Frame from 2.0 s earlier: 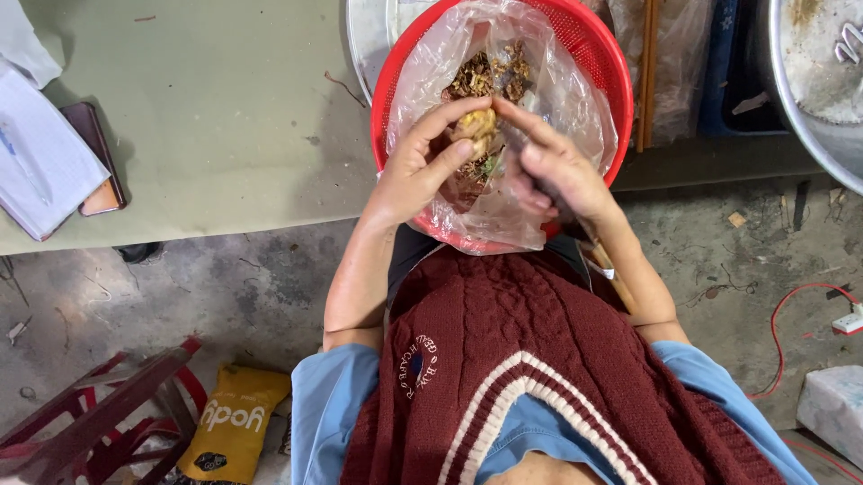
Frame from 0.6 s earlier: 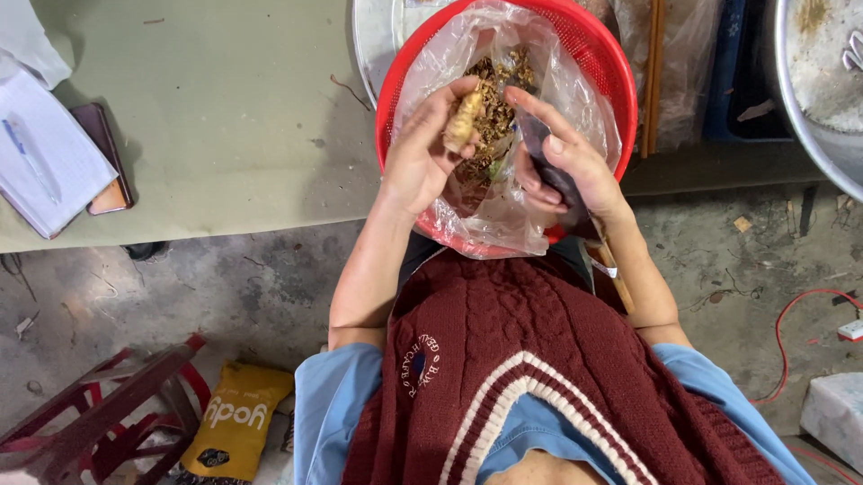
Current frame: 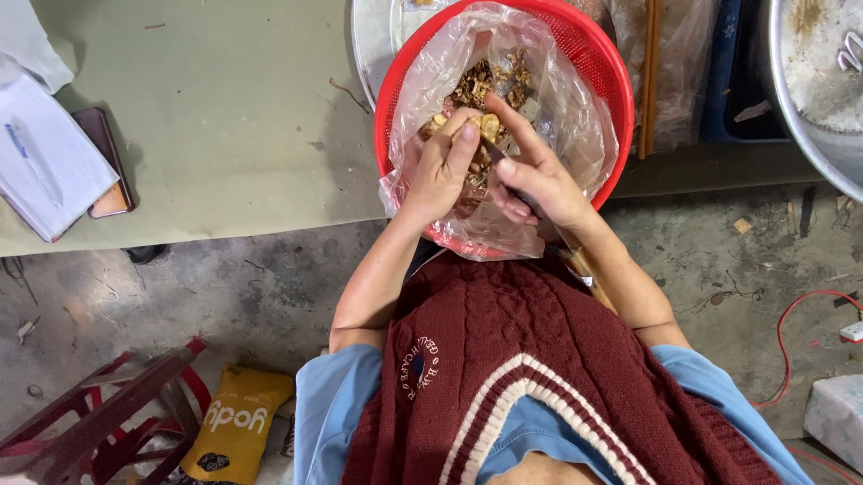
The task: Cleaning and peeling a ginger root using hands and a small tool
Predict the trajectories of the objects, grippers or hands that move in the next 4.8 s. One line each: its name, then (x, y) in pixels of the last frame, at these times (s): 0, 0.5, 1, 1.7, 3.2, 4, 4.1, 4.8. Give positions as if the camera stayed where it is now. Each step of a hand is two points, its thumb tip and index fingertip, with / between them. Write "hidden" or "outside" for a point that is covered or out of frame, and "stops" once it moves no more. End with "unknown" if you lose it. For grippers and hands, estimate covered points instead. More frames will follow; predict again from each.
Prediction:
knobby yellow ginger root: (479, 128) (472, 128) (475, 130) (471, 130) (474, 134) (496, 127) (491, 135) (481, 150)
wooden-handled knife: (556, 236) (559, 236) (565, 240) (579, 227) (571, 230) (569, 237) (586, 232) (570, 243)
left hand: (468, 129)/(492, 122) (466, 132)/(485, 101) (459, 140)/(486, 106) (450, 146)/(478, 110) (458, 138)/(480, 111) (480, 129)/(489, 105) (481, 127)/(491, 116) (468, 135)/(473, 125)
right hand: (498, 169)/(491, 96) (515, 167)/(493, 98) (520, 168)/(495, 108) (538, 150)/(495, 118) (532, 159)/(500, 113) (520, 165)/(510, 105) (538, 151)/(516, 109) (511, 167)/(489, 121)

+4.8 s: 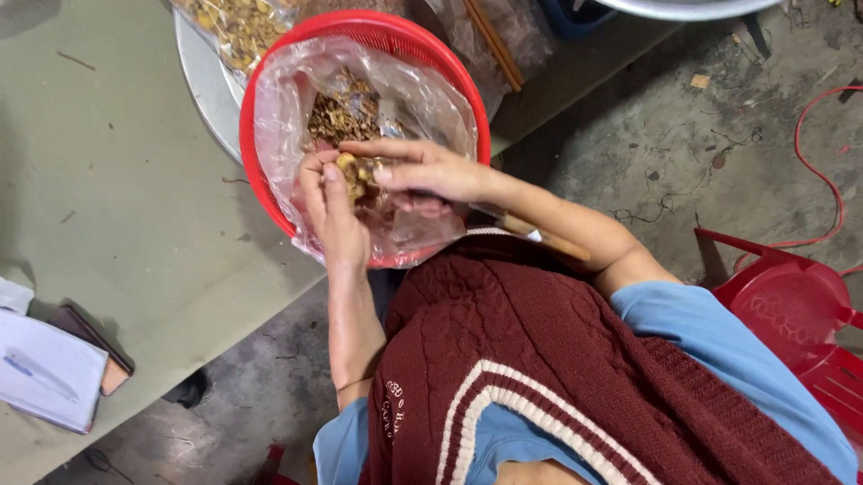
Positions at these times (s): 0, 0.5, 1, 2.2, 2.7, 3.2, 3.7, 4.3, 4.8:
knobby yellow ginger root: (352, 175) (326, 199) (352, 194) (366, 173) (346, 174) (358, 172) (365, 174) (340, 173) (344, 168)
wooden-handled knife: (479, 210) (489, 224) (481, 236) (479, 217) (476, 214) (472, 224) (477, 199) (465, 209) (453, 225)
left hand: (327, 171)/(335, 158) (288, 190)/(305, 183) (332, 199)/(336, 173) (374, 187)/(358, 167) (334, 185)/(324, 157) (365, 184)/(349, 169) (365, 189)/(362, 172) (312, 172)/(317, 146) (319, 162)/(328, 139)
right hand: (379, 176)/(347, 146) (399, 183)/(359, 164) (408, 203)/(366, 169) (395, 176)/(366, 162) (399, 165)/(361, 149) (400, 187)/(364, 153) (412, 135)/(379, 131) (394, 180)/(356, 143) (390, 202)/(355, 144)

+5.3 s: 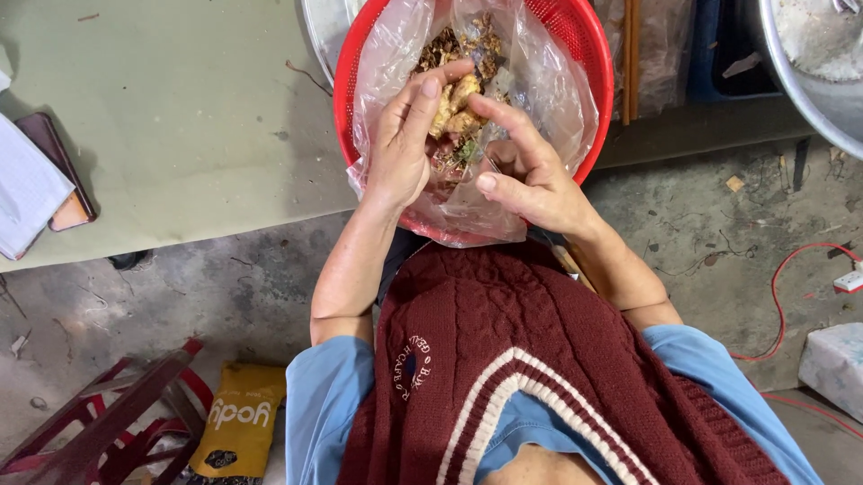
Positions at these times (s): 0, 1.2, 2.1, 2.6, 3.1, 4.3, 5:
knobby yellow ginger root: (456, 108) (462, 116) (459, 125) (460, 123) (451, 126) (456, 111) (462, 109)
wooden-handled knife: (542, 229) (541, 230) (535, 223) (535, 221) (535, 222) (555, 207) (542, 218)
left hand: (435, 85)/(465, 70) (438, 95)/(473, 84) (454, 105)/(471, 92) (452, 102)/(468, 89) (445, 100)/(472, 91) (445, 101)/(439, 80) (466, 134)/(443, 118)
right hand: (478, 178)/(476, 103) (477, 178)/(484, 90) (476, 184)/(481, 97) (475, 180)/(481, 94) (472, 185)/(480, 96) (508, 143)/(491, 107) (489, 162)/(480, 89)

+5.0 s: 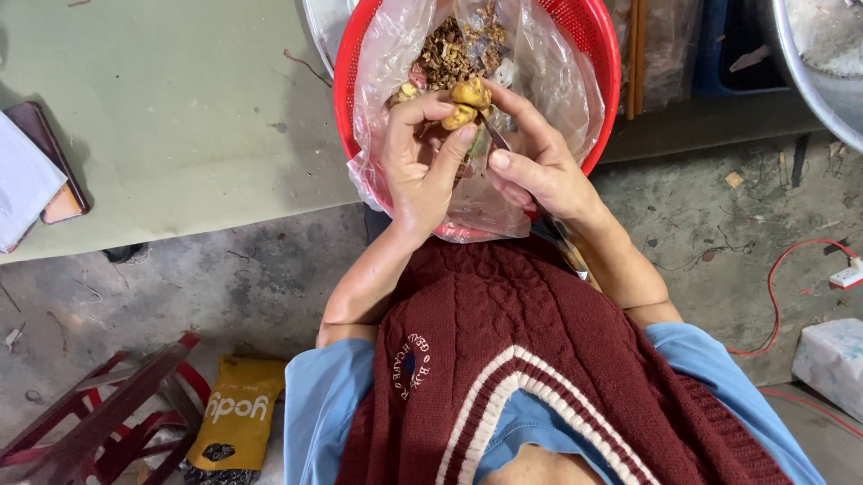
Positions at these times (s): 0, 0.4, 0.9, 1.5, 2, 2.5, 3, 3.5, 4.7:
knobby yellow ginger root: (465, 104) (468, 104) (454, 102) (460, 103) (462, 105) (463, 104) (464, 106) (459, 106) (457, 88)
wooden-handled knife: (545, 216) (544, 221) (556, 213) (538, 220) (551, 222) (558, 223) (555, 218) (551, 221) (562, 217)
left hand: (469, 129)/(446, 113) (474, 127)/(457, 112) (447, 115)/(426, 97) (469, 120)/(450, 100) (465, 110)/(456, 82) (463, 101)/(464, 70) (471, 103)/(480, 76) (474, 102)/(482, 76) (429, 81)/(463, 87)
right hand: (493, 158)/(483, 84) (482, 158)/(489, 80) (505, 142)/(492, 88) (475, 161)/(484, 87) (489, 166)/(480, 96) (488, 173)/(499, 80) (489, 162)/(479, 87) (481, 168)/(475, 91) (517, 147)/(491, 112)

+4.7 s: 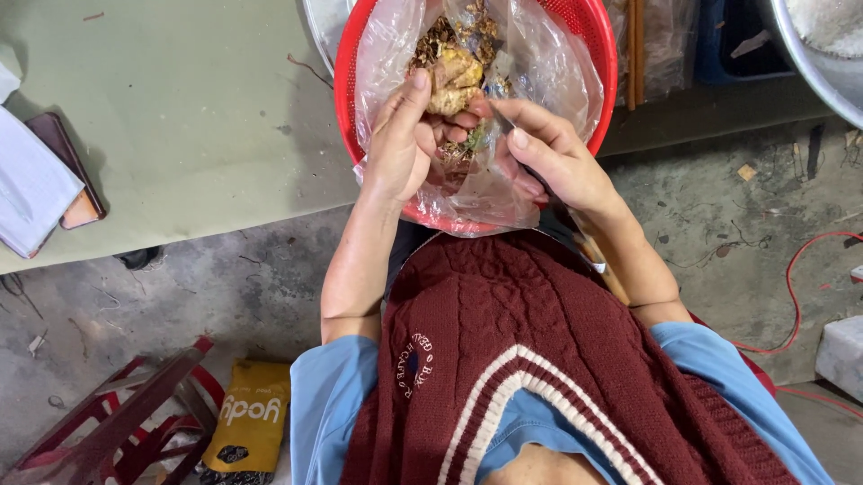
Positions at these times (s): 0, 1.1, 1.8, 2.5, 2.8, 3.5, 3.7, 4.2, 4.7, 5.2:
knobby yellow ginger root: (453, 84) (471, 99) (471, 92) (467, 87) (471, 90) (466, 96) (465, 103) (454, 116) (462, 125) (465, 122)
wooden-handled knife: (561, 207) (573, 192) (558, 202) (555, 199) (553, 198) (545, 212) (540, 208) (547, 211) stops
left hand: (425, 77)/(460, 82) (451, 113)/(462, 77) (464, 122)/(460, 81) (456, 104)/(457, 62) (463, 110)/(463, 70) (452, 93)/(469, 68) (459, 97)/(473, 79) (450, 79)/(458, 92) (456, 82)/(469, 100) (460, 78)/(472, 99)
right hand: (513, 139)/(487, 105) (527, 105)/(487, 72) (505, 112)/(472, 70) (501, 129)/(486, 60) (496, 133)/(480, 64) (471, 151)/(473, 83) (467, 149)/(469, 93) (481, 154)/(469, 120) (473, 163)/(458, 128) (482, 157)/(461, 109)

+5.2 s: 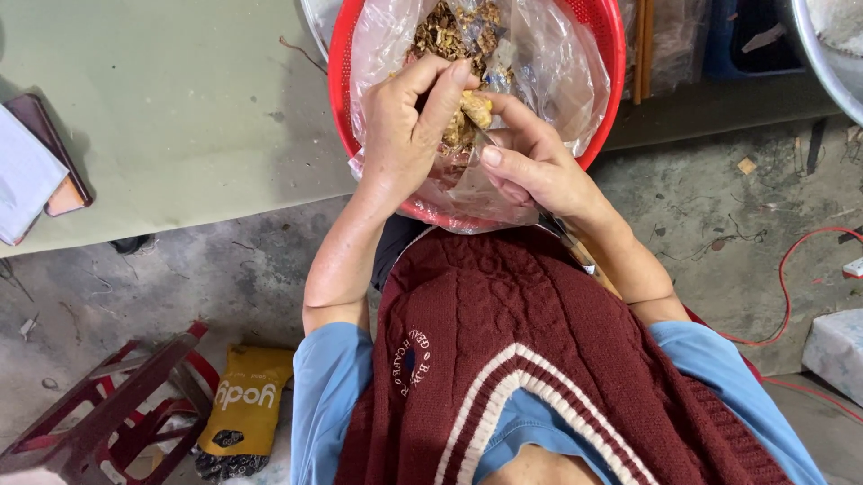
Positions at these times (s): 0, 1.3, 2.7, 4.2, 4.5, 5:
knobby yellow ginger root: (467, 116) (466, 113) (481, 111) (428, 93) (445, 93) (467, 103)
wooden-handled knife: (550, 216) (545, 214) (547, 212) (542, 204) (557, 190) (558, 205)
left hand: (462, 69)/(474, 91) (455, 70)/(470, 83) (474, 93)/(479, 87) (397, 65)/(421, 50) (412, 88)/(431, 63) (452, 123)/(458, 93)
right hand: (483, 153)/(462, 100) (482, 154)/(464, 96) (478, 151)/(470, 106) (482, 143)/(460, 95) (527, 107)/(476, 72) (518, 132)/(478, 69)

